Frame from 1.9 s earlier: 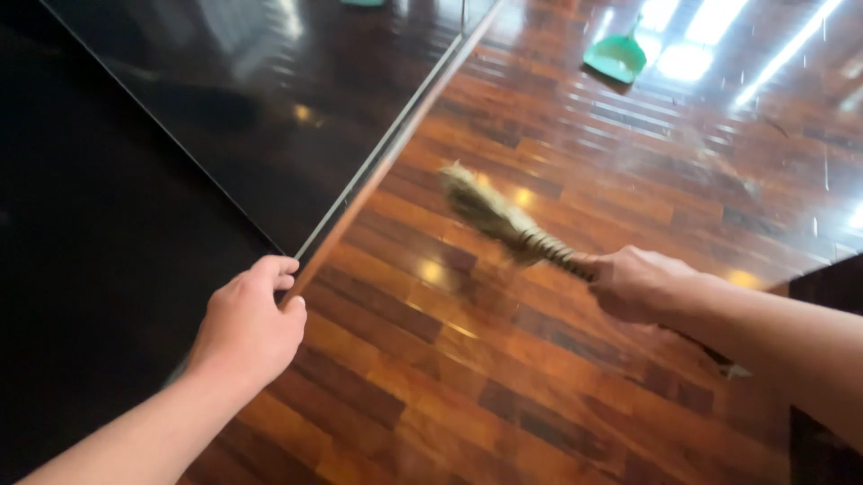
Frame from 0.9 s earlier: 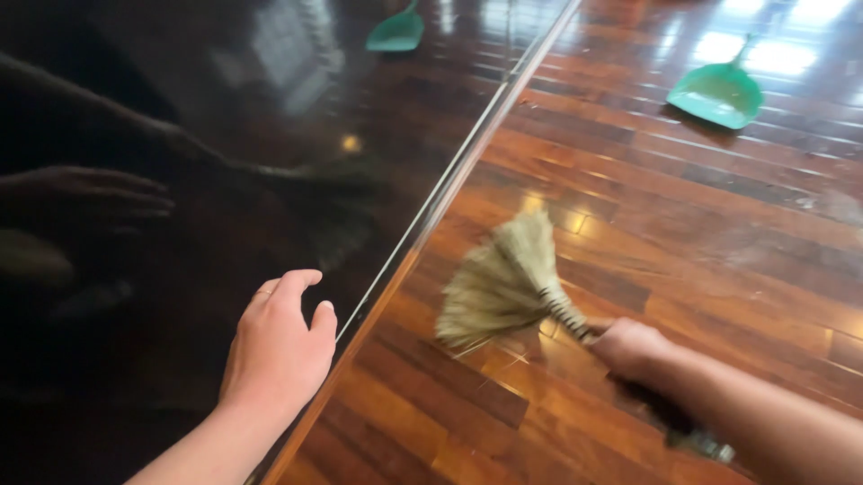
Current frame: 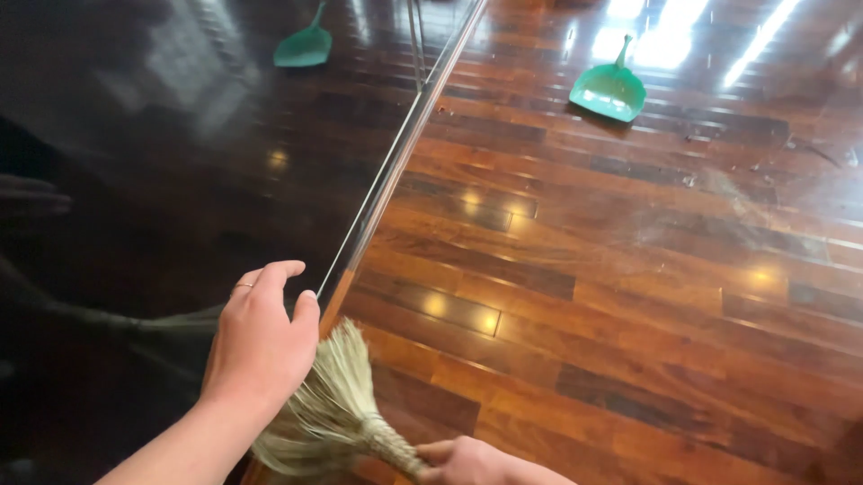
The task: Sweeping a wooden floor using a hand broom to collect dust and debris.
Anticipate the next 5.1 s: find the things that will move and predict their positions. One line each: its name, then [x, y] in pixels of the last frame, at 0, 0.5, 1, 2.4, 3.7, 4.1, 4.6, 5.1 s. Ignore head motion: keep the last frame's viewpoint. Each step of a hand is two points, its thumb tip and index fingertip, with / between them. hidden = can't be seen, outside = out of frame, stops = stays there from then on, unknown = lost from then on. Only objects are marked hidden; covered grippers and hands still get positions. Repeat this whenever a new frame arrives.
straw hand broom: [378, 434] [589, 311] [518, 360] outside [534, 253] [456, 206] [634, 198] [671, 122]
left hand: [305, 292]/[304, 267] [343, 254]/[344, 231] [451, 246]/[449, 221] [590, 306]/[588, 273] [387, 156]/[375, 132] [408, 97]/[399, 78] [454, 77]/[448, 64] [555, 37]/[549, 19]
right hand: [427, 469]/[416, 451] [623, 361]/[615, 342] [590, 425]/[567, 406] outside [583, 284]/[546, 274] [499, 229]/[475, 226] [679, 221]/[655, 222] [719, 160]/[698, 161]

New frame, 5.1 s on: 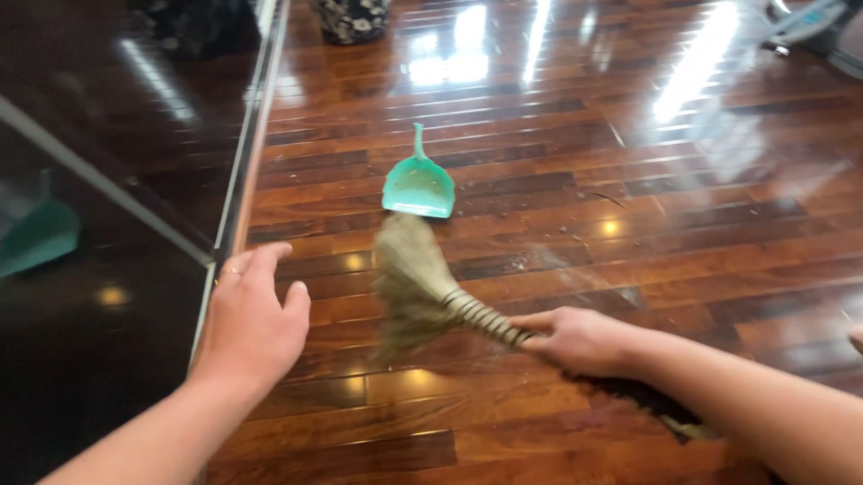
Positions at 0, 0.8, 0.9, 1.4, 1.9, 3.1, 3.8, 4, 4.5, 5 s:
straw hand broom: [465, 309] [568, 273] [564, 254] [408, 367] outside outside [453, 209] [470, 164] [396, 219] [327, 202]
green plastic dustpan: [418, 185] [418, 185] [418, 185] [418, 185] [418, 185] [418, 185] [452, 165] [488, 119] [498, 97] [498, 97]
left hand: [298, 289]/[289, 253] [314, 256]/[314, 223] [302, 259]/[303, 225] [156, 390]/[152, 338] outside [105, 420]/[106, 372] [209, 208]/[206, 189] [230, 171]/[229, 154] [281, 117]/[283, 105] [254, 116]/[256, 104]
right hand: [521, 355]/[506, 338] [637, 321]/[591, 290] [638, 315]/[588, 278] [483, 407]/[461, 386] outside outside [478, 225]/[470, 220] [486, 191]/[486, 183] [429, 236]/[422, 233] [374, 222]/[367, 220]

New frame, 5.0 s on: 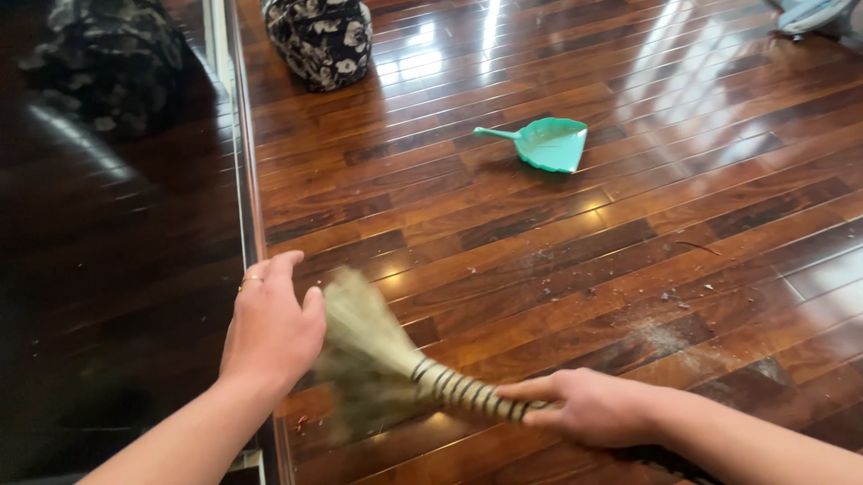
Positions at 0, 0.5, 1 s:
straw hand broom: [434, 380] [381, 343] [350, 396]
left hand: [311, 288]/[300, 257] [282, 298]/[273, 265] [271, 257]/[257, 226]
right hand: [529, 417]/[493, 392] [415, 379]/[405, 362] [399, 405]/[387, 404]

